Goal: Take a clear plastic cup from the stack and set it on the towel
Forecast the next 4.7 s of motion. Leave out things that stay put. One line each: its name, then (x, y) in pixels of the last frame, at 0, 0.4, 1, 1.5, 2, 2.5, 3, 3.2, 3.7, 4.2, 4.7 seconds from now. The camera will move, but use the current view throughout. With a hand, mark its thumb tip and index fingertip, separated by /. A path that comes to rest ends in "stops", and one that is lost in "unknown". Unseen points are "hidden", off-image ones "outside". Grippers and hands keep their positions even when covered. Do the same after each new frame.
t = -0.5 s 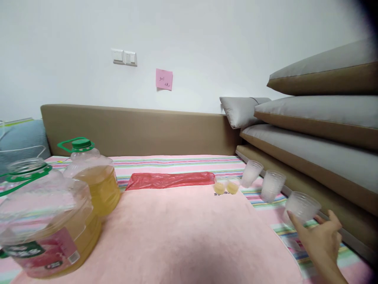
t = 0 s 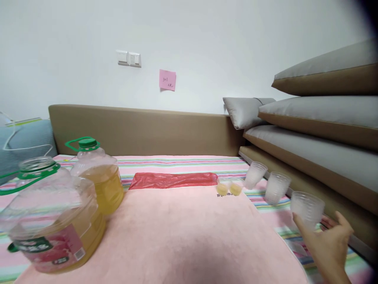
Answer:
stack of clear plastic cups: (305, 213) (245, 200) (190, 222) (189, 226) (190, 233) (190, 236) (188, 239) (174, 219) (153, 211) (156, 213) (159, 214)
single clear plastic cup: hidden hidden hidden hidden hidden hidden (214, 209) (227, 200) (193, 227) (191, 230) (192, 231)
right hand: (292, 211)/(340, 213) (240, 209)/(264, 193) (193, 234)/(204, 206) (197, 242)/(201, 207) (210, 229)/(210, 201) (211, 227)/(211, 201) (234, 206)/(232, 191) (247, 199)/(250, 189) (196, 233)/(202, 209) (194, 236)/(199, 212) (195, 236)/(201, 211)

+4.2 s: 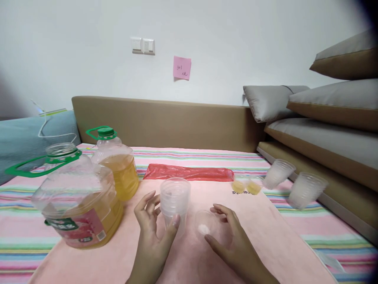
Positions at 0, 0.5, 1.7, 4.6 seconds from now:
stack of clear plastic cups: (174, 206) (176, 207) (214, 240) hidden
single clear plastic cup: (207, 225) (207, 225) hidden (205, 233)
left hand: (174, 210)/(153, 194) (175, 214)/(154, 196) (215, 265)/(186, 213) (32, 223)/(1, 181)
right hand: (210, 231)/(215, 208) (211, 231)/(217, 206) (230, 265)/(224, 209) (280, 210)/(286, 202)

